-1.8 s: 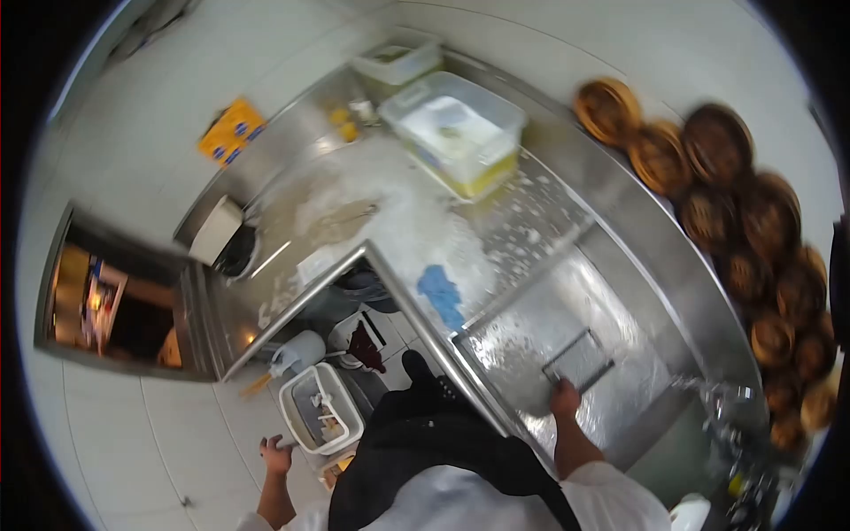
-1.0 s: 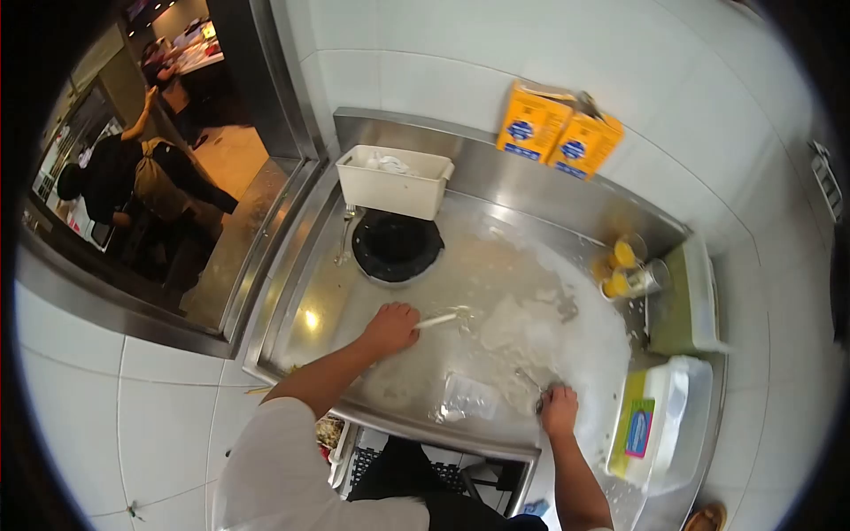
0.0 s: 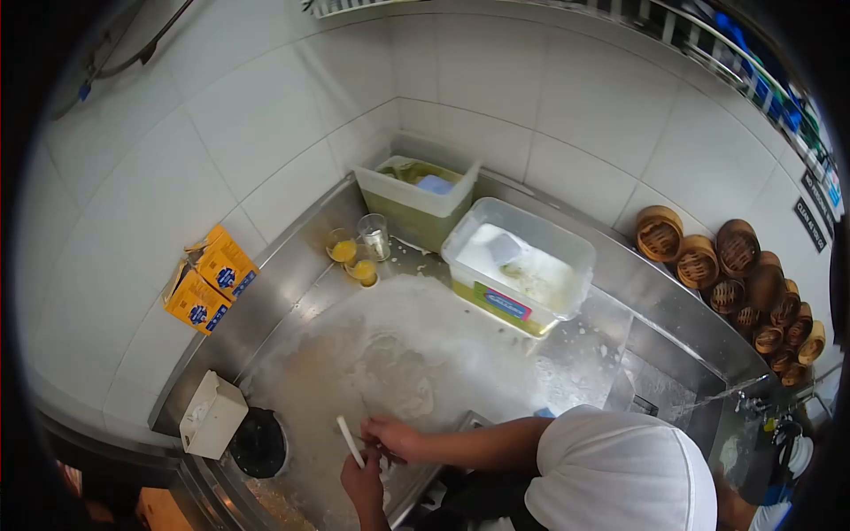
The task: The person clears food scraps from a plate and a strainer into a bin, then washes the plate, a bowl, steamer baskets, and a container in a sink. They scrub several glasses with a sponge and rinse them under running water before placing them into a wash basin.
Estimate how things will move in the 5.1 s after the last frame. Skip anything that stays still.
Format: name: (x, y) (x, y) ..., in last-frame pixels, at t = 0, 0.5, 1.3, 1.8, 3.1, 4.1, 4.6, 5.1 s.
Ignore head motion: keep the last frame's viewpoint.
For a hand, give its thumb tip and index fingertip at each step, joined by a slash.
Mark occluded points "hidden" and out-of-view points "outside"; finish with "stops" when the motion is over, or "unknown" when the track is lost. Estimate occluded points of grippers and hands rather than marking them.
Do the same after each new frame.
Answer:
cream rectangular plastic container: (212, 416) (212, 416) (208, 421) outside outside outside outside outside
white straw: (349, 441) outside hidden hidden hidden outside stops
metal utensil: (377, 449) (419, 172) hidden hidden hidden hidden hidden hidden
metal spoon: (377, 451) (419, 172) hidden hidden hidden hidden hidden hidden
pile of crumpled white napkins: (200, 416) (200, 416) (200, 416) outside outside outside outside outside
left hand: (376, 453)/(371, 454) outside outside outside outside outside outside outside
right hand: (359, 426)/(355, 430) (430, 165)/(419, 168) (220, 420)/(211, 411) outside outside/(423, 529) (449, 507)/(439, 505) (468, 519)/(449, 513) (470, 513)/(451, 508)

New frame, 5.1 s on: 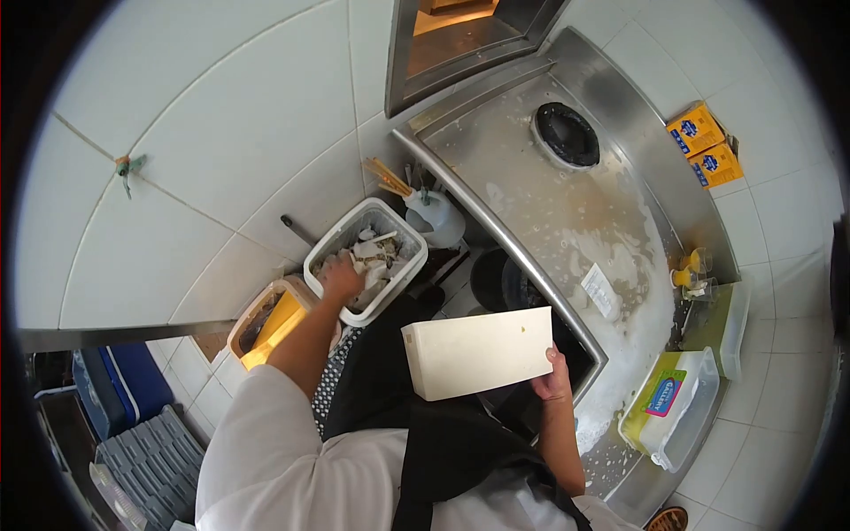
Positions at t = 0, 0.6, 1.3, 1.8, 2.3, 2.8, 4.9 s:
cream rectangular plastic container: (478, 353) (532, 346) (588, 77) (588, 76) (588, 76) hidden hidden
small clear juice glass: (683, 277) (683, 277) (683, 277) (688, 279) (659, 311) (543, 523) hidden
pile of crumpled white napkins: (369, 263) (391, 254) hidden hidden hidden hidden hidden
left hand: (368, 271)/(350, 258) (423, 278)/(405, 274) (592, 100)/(579, 96) (572, 100)/(563, 102) (681, 312)/(704, 300) outside unknown
right hand: (549, 351)/(533, 328) (620, 372)/(607, 328) (650, 292)/(652, 287) (695, 269)/(701, 274) (694, 318)/(694, 324) outside unknown

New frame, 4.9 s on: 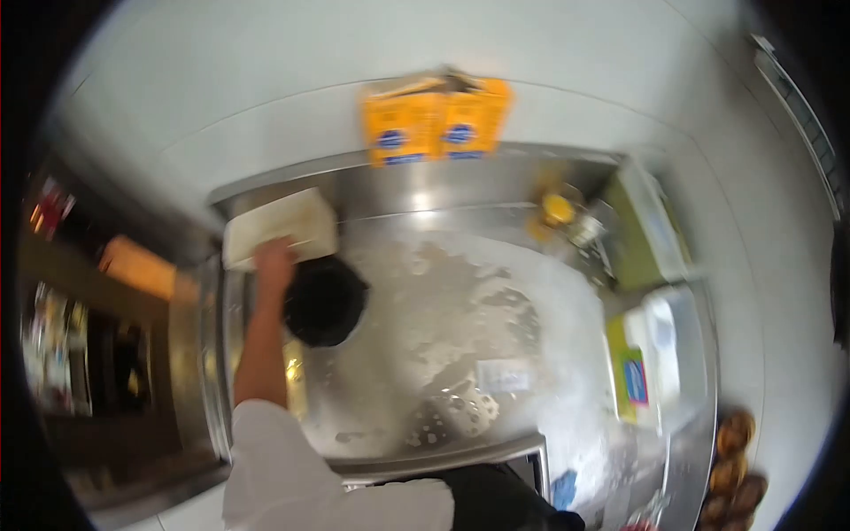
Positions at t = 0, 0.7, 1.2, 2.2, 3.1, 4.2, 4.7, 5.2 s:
small clear juice glass: hidden outside outside (553, 520) stops
large curved clear glass: (559, 208) (552, 209) (600, 369) outside outside outside outside outside

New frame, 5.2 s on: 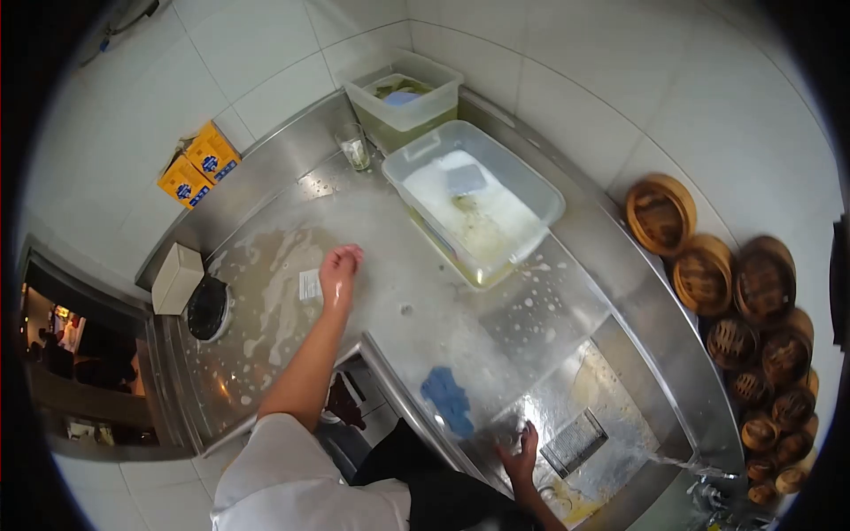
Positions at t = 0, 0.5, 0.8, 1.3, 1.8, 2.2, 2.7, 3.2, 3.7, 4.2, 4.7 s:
tall clear drinking glass: (355, 151) (349, 139) (339, 162) (361, 407) (315, 528) outside outside (596, 477) (671, 468) (678, 468) (560, 410)
left hand: (357, 255)/(360, 251) (362, 145)/(341, 142) (356, 173)/(338, 151) (363, 426)/(352, 380) outside/(313, 520) outside/(273, 530) outside (546, 519)/(545, 493) (612, 498)/(622, 483) (612, 487)/(619, 474) (554, 440)/(555, 417)
right hand: (497, 449)/(521, 431) (489, 454)/(500, 444) (512, 451)/(520, 442) (373, 448)/(354, 429) (315, 530)/(308, 524) (268, 518)/(258, 514) outside (608, 459)/(590, 463) (662, 464)/(678, 460) (667, 465)/(678, 461) (581, 397)/(585, 383)

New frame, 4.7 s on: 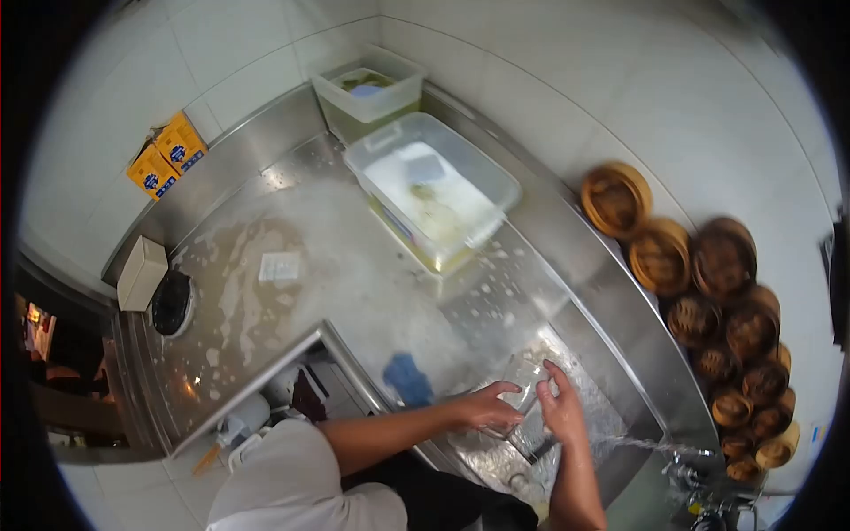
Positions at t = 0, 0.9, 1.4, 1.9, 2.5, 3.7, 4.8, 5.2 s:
large curved clear glass: (525, 489) (525, 489) (525, 489) (525, 489) (525, 489) (526, 491) (581, 492) (573, 484)
tall clear drinking glass: (522, 388) (433, 297) (549, 425) (597, 443) (597, 460) (610, 451) stops
blue-green sponge: (424, 169) (439, 289) (554, 440) (625, 459) (585, 492) (602, 486) (590, 499) (584, 490)
left hand: (518, 418)/(518, 397) (408, 328)/(425, 277) (544, 432)/(578, 438) (589, 463)/(612, 446) (585, 482)/(623, 454) (513, 496)/(539, 481) (560, 496)/(587, 480) (549, 490)/(585, 469)
right hand: (542, 374)/(545, 361) (452, 306)/(458, 269) (536, 448)/(550, 425) (613, 463)/(614, 452) (608, 480)/(598, 465) (604, 483)/(600, 479) (566, 508)/(572, 492) (556, 502)/(566, 482)

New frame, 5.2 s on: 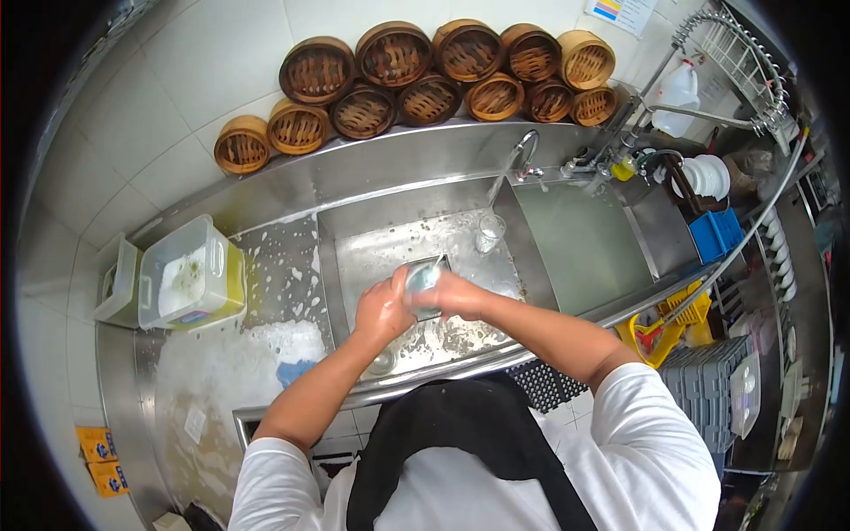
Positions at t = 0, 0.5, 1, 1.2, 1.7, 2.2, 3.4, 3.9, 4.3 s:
small clear juice glass: (380, 362) (380, 362) (380, 362) (380, 362) (380, 362) (399, 329) (236, 341) (393, 289) (442, 271)
large curved clear glass: (420, 285) (424, 259) (450, 260) (465, 255) (503, 274) (506, 264) stops
blue-green sponge: (425, 277) (466, 209) (460, 261) (477, 281) (508, 295) (449, 291) (183, 301) (397, 283) (456, 260)
left hand: (411, 310)/(405, 268) (419, 266)/(435, 256) (451, 284)/(430, 230) (460, 272)/(459, 252) (416, 331)/(401, 317) (402, 339)/(390, 306) (232, 355)/(208, 339) (386, 302)/(384, 264) (447, 279)/(448, 241)
right hand: (415, 309)/(412, 291) (437, 224)/(440, 216) (457, 253)/(455, 250) (470, 261)/(467, 266) (507, 281)/(506, 281) (448, 299)/(447, 292) (191, 301)/(178, 307) (404, 301)/(387, 273) (459, 277)/(446, 263)

